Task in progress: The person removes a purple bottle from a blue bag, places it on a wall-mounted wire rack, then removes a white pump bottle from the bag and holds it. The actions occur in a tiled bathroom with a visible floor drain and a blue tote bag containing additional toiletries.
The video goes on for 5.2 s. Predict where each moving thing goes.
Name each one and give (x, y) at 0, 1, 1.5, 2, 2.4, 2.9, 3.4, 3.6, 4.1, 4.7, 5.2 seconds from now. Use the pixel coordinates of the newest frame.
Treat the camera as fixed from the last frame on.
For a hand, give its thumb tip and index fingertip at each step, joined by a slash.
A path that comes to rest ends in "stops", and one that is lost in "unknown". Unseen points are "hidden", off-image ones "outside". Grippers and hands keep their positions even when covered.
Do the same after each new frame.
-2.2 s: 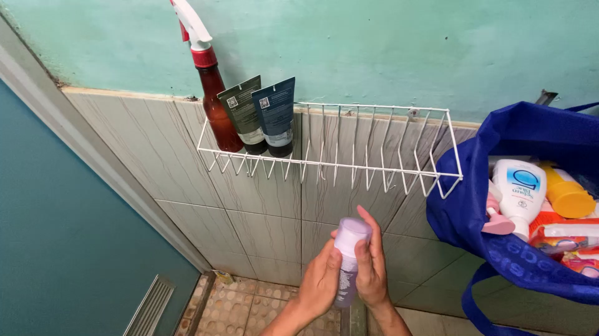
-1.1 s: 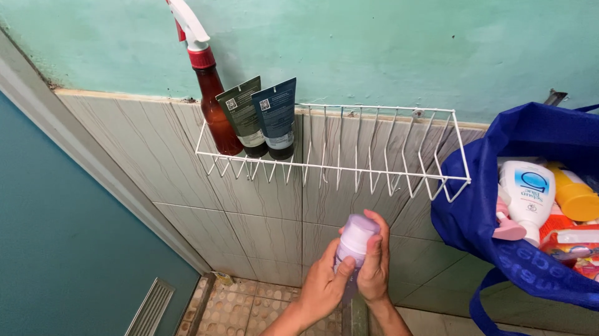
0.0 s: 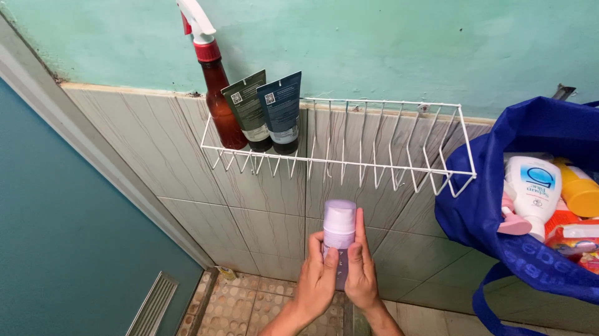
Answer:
purple bottle with clear cap: (338, 245) (343, 247) (354, 250) (352, 251) (348, 247) (360, 247) (356, 244) (345, 246) (351, 251) (341, 251) (347, 256)
left hand: (333, 249)/(334, 243) (336, 254)/(338, 245) (354, 266)/(351, 247) (351, 263)/(350, 248) (330, 249)/(345, 231) (357, 259)/(351, 241) (358, 259)/(339, 234) (360, 258)/(332, 231) (368, 264)/(354, 229) (350, 254)/(348, 236) (327, 238)/(351, 244)
right hand: (358, 245)/(361, 212) (365, 245)/(357, 213) (369, 233)/(359, 209) (367, 232)/(359, 207) (348, 248)/(372, 209) (373, 237)/(381, 212) (387, 230)/(379, 211) (372, 231)/(361, 232) (379, 238)/(357, 221) (347, 236)/(336, 235) (347, 245)/(332, 237)

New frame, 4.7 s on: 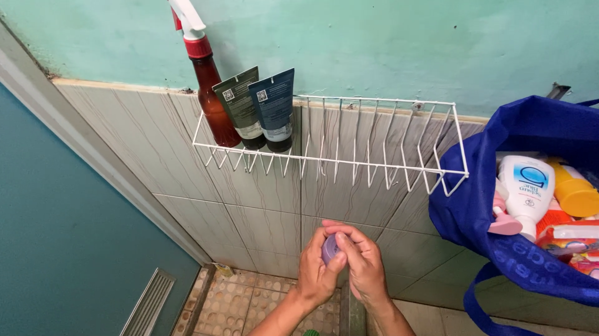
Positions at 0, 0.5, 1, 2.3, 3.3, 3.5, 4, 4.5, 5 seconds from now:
purple bottle with clear cap: (332, 250) (339, 256) (337, 255) (339, 250) (337, 251) (336, 252) (337, 251) (340, 258) (338, 266)
left hand: (341, 253)/(340, 235) (318, 237)/(344, 242) (323, 241)/(343, 230) (321, 236)/(344, 243) (322, 236)/(340, 247) (320, 236)/(340, 246) (322, 238)/(342, 247) (335, 256)/(343, 252) (332, 265)/(342, 252)
right hand: (339, 235)/(328, 233) (338, 244)/(323, 236) (339, 228)/(325, 240) (328, 269)/(338, 246) (325, 267)/(341, 261) (324, 266)/(334, 248) (326, 268)/(344, 259) (331, 285)/(340, 247) (349, 260)/(339, 249)

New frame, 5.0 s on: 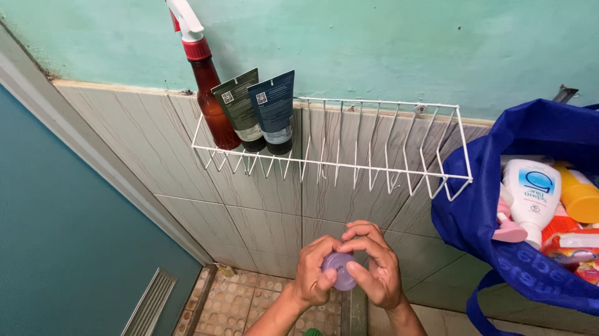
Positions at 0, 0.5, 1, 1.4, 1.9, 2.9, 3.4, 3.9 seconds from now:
purple bottle with clear cap: (340, 271) (340, 268) (336, 259) (335, 259) (336, 260) (347, 244) (353, 252) (354, 251)
left hand: (334, 269)/(344, 256) (322, 260)/(343, 255) (312, 249)/(343, 250) (312, 249)/(343, 248) (314, 252)/(343, 249) (344, 260)/(349, 247) (350, 271)/(347, 251) (352, 271)/(347, 254)
right hand: (351, 264)/(341, 254) (351, 251)/(339, 249) (336, 279)/(334, 269) (336, 280)/(335, 262) (337, 281)/(334, 261) (344, 262)/(353, 224) (344, 265)/(360, 234) (378, 272)/(354, 228)

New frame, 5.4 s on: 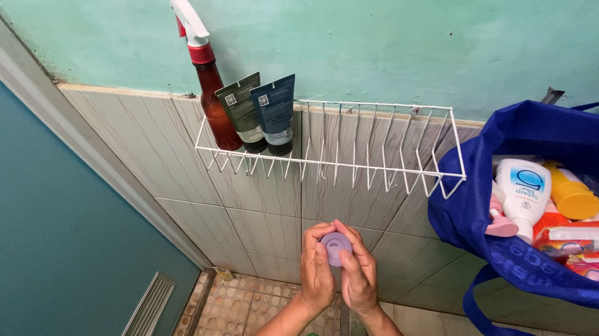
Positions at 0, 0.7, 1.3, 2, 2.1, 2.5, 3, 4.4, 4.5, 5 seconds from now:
purple bottle with clear cap: (335, 250) (340, 245) (337, 235) (338, 234) (337, 233) (340, 237) (333, 238) (331, 245) (330, 246) (337, 248)
left hand: (317, 247)/(332, 231) (328, 245)/(336, 226) (327, 235)/(333, 217) (320, 238)/(334, 216) (316, 238)/(334, 216) (322, 246)/(338, 219) (322, 236)/(331, 220) (316, 241)/(332, 226) (314, 240)/(333, 226) (320, 240)/(338, 231)
right hand: (344, 252)/(337, 224) (362, 230)/(339, 220) (349, 229)/(335, 210) (361, 219)/(338, 210) (353, 226)/(338, 209) (361, 223)/(340, 212) (352, 235)/(338, 214) (336, 235)/(333, 221) (335, 236)/(334, 223) (332, 245)/(330, 224)

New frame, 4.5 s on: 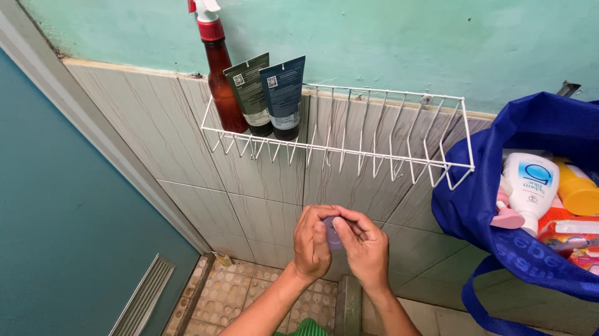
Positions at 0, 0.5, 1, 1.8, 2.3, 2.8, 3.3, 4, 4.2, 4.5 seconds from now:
purple bottle with clear cap: (333, 232) (340, 235) (337, 236) (334, 233) (341, 221) (340, 229) (347, 238) (350, 240) (350, 243) (343, 246)
left hand: (318, 225)/(336, 214) (324, 225)/(342, 218) (320, 228)/(339, 219) (321, 221)/(325, 204) (355, 238)/(334, 198) (351, 259)/(352, 222) (360, 267)/(330, 201) (344, 241)/(329, 201) (343, 238)/(334, 202) (342, 236)/(344, 214)
right hand: (338, 223)/(337, 210) (334, 232)/(333, 212) (342, 236)/(330, 211) (335, 227)/(325, 214) (354, 221)/(349, 206) (358, 221)/(349, 204) (353, 227)/(360, 193) (366, 219)/(364, 195) (369, 220)/(365, 201) (365, 226)/(357, 213)

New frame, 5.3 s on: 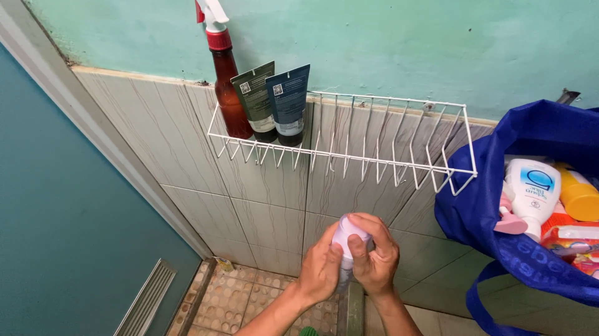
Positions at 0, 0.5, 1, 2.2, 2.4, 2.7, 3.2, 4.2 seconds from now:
purple bottle with clear cap: (348, 252) (336, 242) (344, 235) (336, 228) (332, 224) (331, 225) (333, 227) (334, 233)
left hand: (336, 245)/(348, 221) (315, 223)/(327, 198) (333, 229)/(335, 200) (321, 220)/(327, 197) (320, 218)/(327, 195) (324, 220)/(326, 197) (318, 219)/(327, 198) (320, 223)/(336, 216)
right hand: (354, 237)/(350, 221) (330, 253)/(352, 202) (353, 231)/(365, 200) (347, 228)/(355, 192) (330, 247)/(350, 197) (338, 235)/(348, 198) (341, 231)/(351, 196) (354, 228)/(351, 200)

